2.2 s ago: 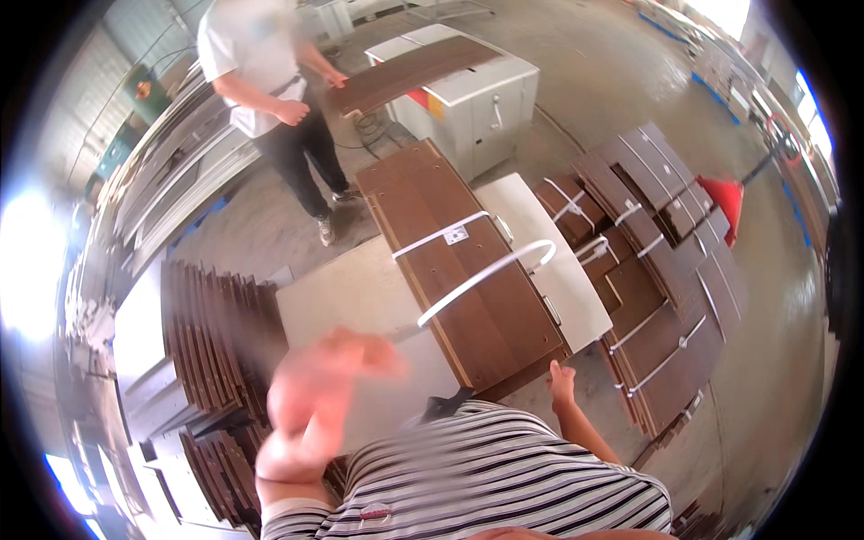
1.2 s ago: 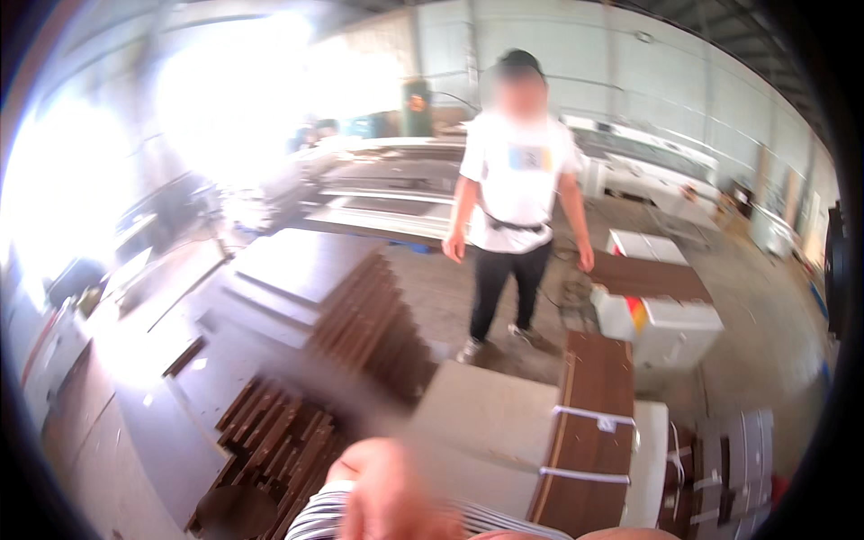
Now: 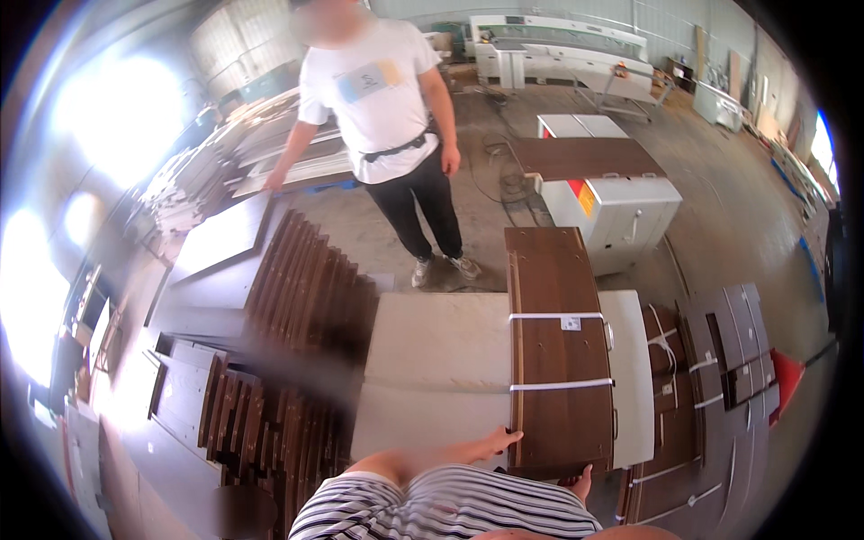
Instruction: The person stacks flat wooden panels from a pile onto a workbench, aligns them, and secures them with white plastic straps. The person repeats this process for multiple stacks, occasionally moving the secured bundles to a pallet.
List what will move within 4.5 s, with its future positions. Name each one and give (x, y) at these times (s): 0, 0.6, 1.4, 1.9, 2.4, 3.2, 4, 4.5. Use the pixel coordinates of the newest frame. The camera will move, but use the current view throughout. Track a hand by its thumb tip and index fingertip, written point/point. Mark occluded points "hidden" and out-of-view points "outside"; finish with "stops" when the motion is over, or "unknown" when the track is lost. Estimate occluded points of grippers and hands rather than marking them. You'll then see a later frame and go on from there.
strapped bundle of long brown panels: (559, 348) (589, 413) (689, 500) (692, 511) (633, 501) stops
left hand: (522, 431)/(511, 435) (522, 473)/(520, 483) (630, 448)/(628, 454) (632, 468)/(617, 475) (621, 478)/(600, 480) (617, 485)/(612, 480) outside/(441, 530) (371, 500)/(366, 494)
right hand: (591, 466)/(578, 463) (610, 497)/(615, 493) outside outside outside outside (566, 526)/(571, 524) (500, 475)/(501, 473)

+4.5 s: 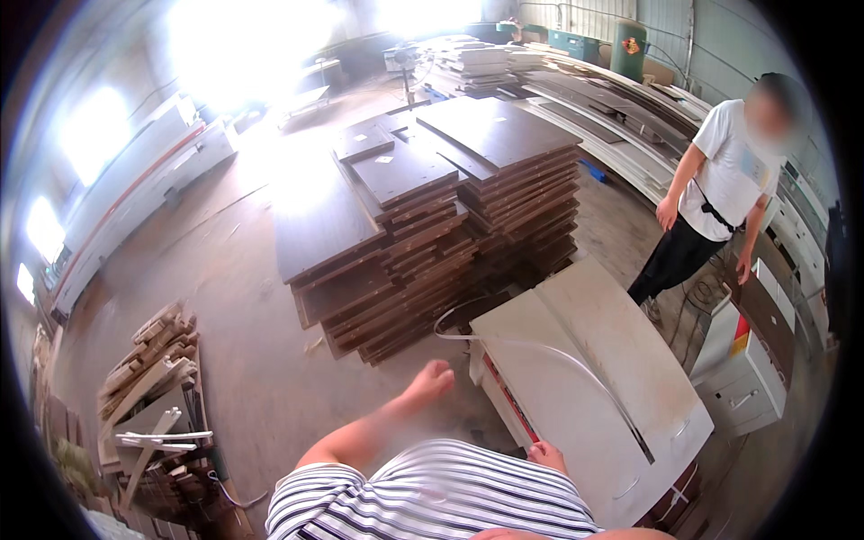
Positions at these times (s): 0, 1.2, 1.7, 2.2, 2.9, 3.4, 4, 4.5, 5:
white strapping machine: (594, 385) (594, 385) (594, 385) (562, 425) (549, 431) (550, 431) (567, 410) (587, 403) (610, 417)
left hand: (453, 372)/(448, 367) (322, 171)/(329, 175) (415, 192)/(418, 188) (445, 352)/(438, 327) (466, 339)/(471, 312) (487, 327)/(497, 302) (531, 312)/(544, 290) (573, 306)/(586, 289) (614, 323)/(627, 308)
right hand: (534, 450)/(533, 451) (499, 379)/(511, 381) (569, 431)/(581, 432) (580, 512)/(589, 525) (527, 537)/outside (511, 530)/outside (493, 518)/(488, 535) (494, 502)/(487, 515) (507, 500)/(497, 508)

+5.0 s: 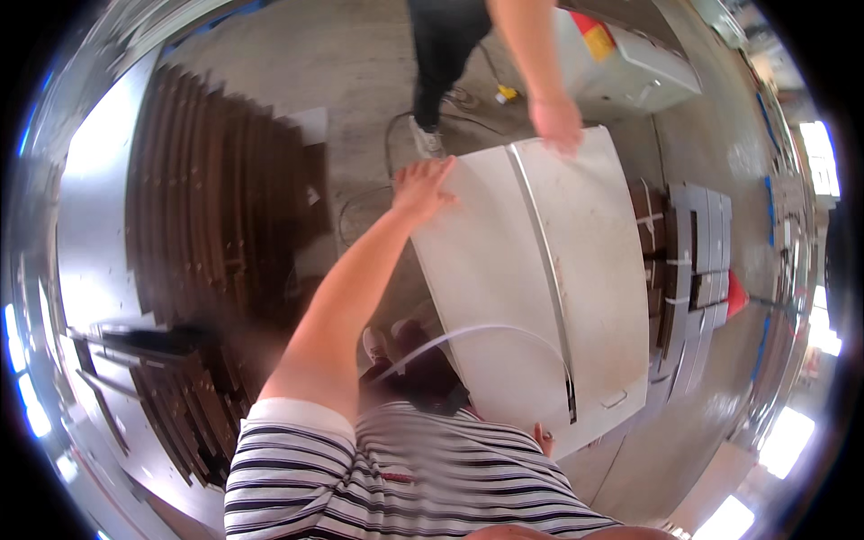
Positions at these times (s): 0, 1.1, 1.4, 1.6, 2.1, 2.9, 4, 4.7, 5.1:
white strapping machine: (547, 283) (590, 295) (586, 306) (581, 305) (558, 325) (539, 368) (510, 433) (517, 451) (512, 464)
left hand: (453, 200)/(449, 160) (518, 136)/(529, 109) (515, 139)/(526, 110) (502, 137)/(521, 113) (491, 150)/(511, 125) (495, 204)/(526, 174) (517, 307)/(547, 276) (555, 383)/(586, 365) (565, 407)/(593, 392)
right hand: (539, 423)/(541, 435) (536, 409)/(538, 427) (532, 406)/(534, 430) (529, 404)/(532, 431) (503, 418)/(506, 441) (462, 448)/(465, 474) (424, 480)/(415, 506) (403, 505)/(395, 523) (392, 505)/(381, 522)

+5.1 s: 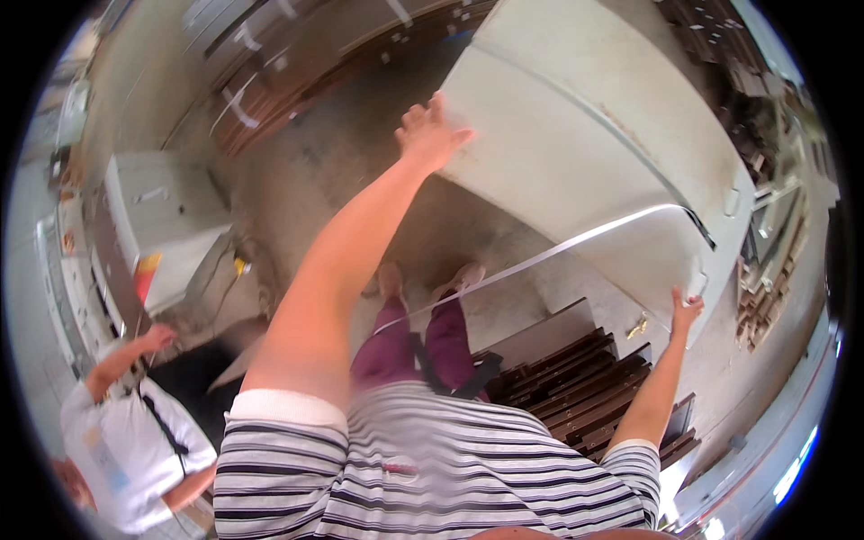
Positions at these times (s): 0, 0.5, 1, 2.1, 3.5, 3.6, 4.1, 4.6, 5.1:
white strapping machine: (601, 142) (630, 160) (644, 160) (621, 132) (649, 155) stops
left hand: (469, 133)/(434, 95) (479, 90)/(462, 55) (494, 45)/(481, 17) (523, 113)/(525, 85) outside (585, 9)/outside (615, 510)/(610, 502) (600, 501)/(593, 492) (596, 479)/(595, 475)
right hand: (674, 289)/(697, 297) (665, 291)/(686, 303) (666, 286)/(682, 296) (626, 274)/(642, 280) (481, 316)/(482, 313) (490, 340)/(491, 338) (511, 538)/outside (560, 538)/outside (588, 531)/(570, 533)

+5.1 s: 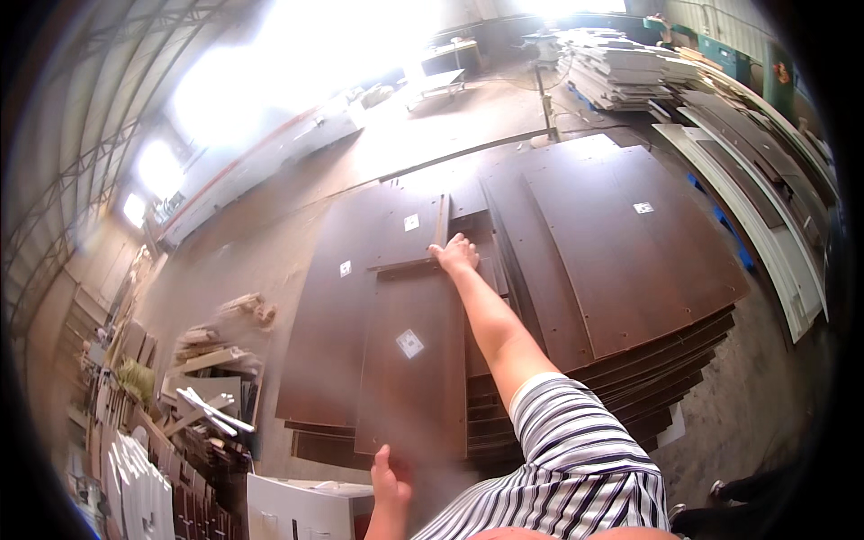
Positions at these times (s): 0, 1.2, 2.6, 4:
brown panel with white label: (412, 364) (436, 331) (449, 367) (453, 409)
small brown labeled panels: (409, 232) (321, 352) (321, 352) hidden
plain brown panel: (466, 186) (466, 186) (430, 198) (315, 353)
left hand: (386, 448)/(390, 440) (317, 449)/(332, 456) (413, 446)/(419, 440) (423, 465)/(429, 452)
right hand: (432, 249)/(460, 241) (380, 375)/(386, 354) (488, 200)/(489, 203) (402, 309)/(413, 295)

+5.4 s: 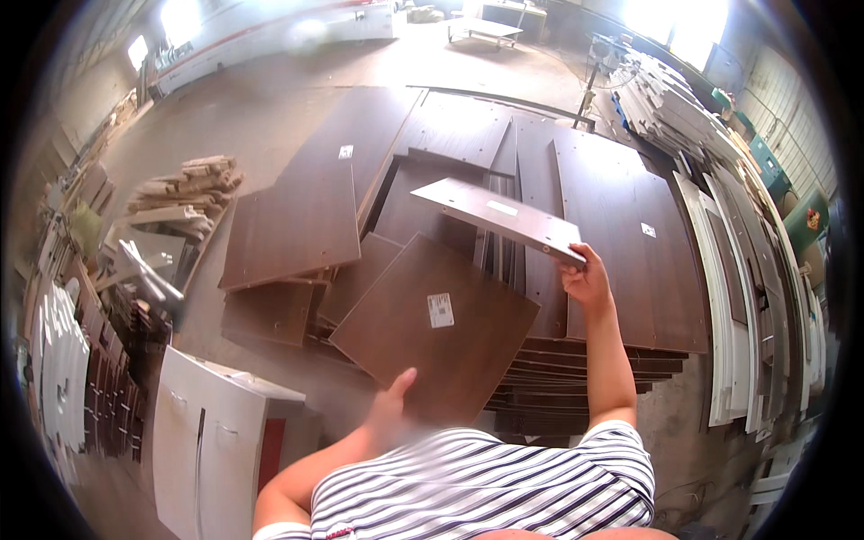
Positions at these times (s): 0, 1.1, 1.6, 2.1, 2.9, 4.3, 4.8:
brown panel with white label: (435, 331) (431, 328) (435, 325) (385, 334) (488, 301) (219, 501) (206, 443)
brown rectangular labeled panel: (499, 219) (481, 275) (492, 277) (364, 331) (505, 315) (208, 498) hidden
brown labeled panel with drilled holes: (456, 132) (454, 133) (462, 140) (451, 297) (425, 361) (218, 513) (202, 487)
left hand: (414, 377)/(420, 368) (414, 358)/(434, 361) (418, 353)/(437, 357) (368, 351)/(430, 342) (422, 415)/(439, 396) (245, 524)/(235, 519) (204, 503)/(208, 497)
right hand: (576, 248)/(567, 245) (483, 164)/(488, 167) (494, 161)/(498, 165) (564, 306)/(564, 316) (522, 349)/(520, 318) (234, 476)/(213, 465) (219, 458)/(222, 444)

